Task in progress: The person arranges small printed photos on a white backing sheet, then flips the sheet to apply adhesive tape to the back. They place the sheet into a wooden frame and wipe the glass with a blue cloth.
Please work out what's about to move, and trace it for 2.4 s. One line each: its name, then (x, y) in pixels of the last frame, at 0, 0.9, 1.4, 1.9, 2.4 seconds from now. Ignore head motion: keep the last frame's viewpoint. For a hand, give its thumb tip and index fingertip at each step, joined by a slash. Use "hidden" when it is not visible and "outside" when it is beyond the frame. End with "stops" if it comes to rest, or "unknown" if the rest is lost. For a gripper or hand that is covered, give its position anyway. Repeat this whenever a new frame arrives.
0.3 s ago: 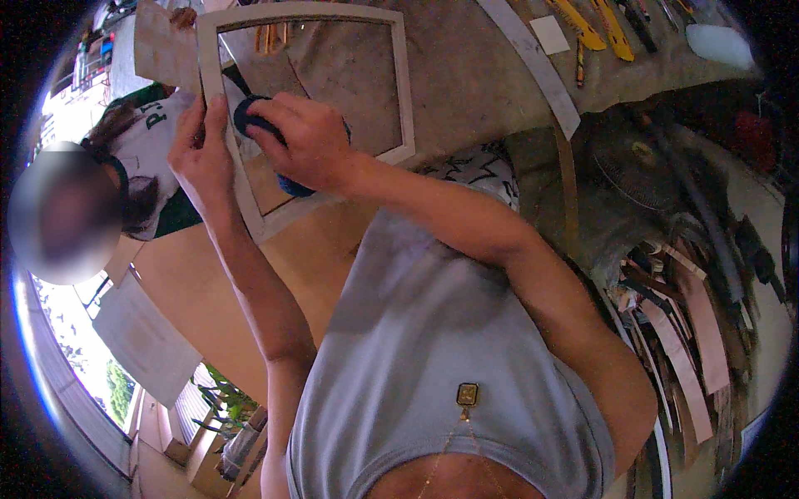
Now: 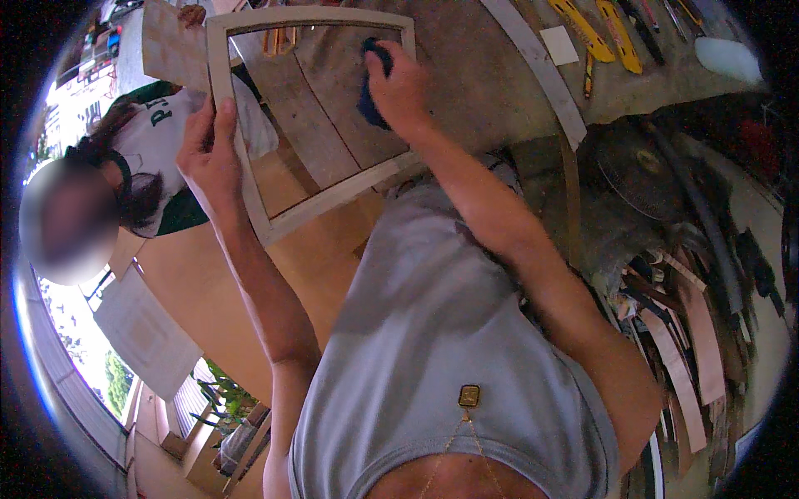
blue cloth: (375, 85) (325, 74) (280, 88) (325, 178) (420, 140)
right hand: (358, 61)/(364, 50) (318, 42)/(327, 27) (246, 61)/(247, 44) (303, 205)/(275, 202) (404, 166)/(378, 165)

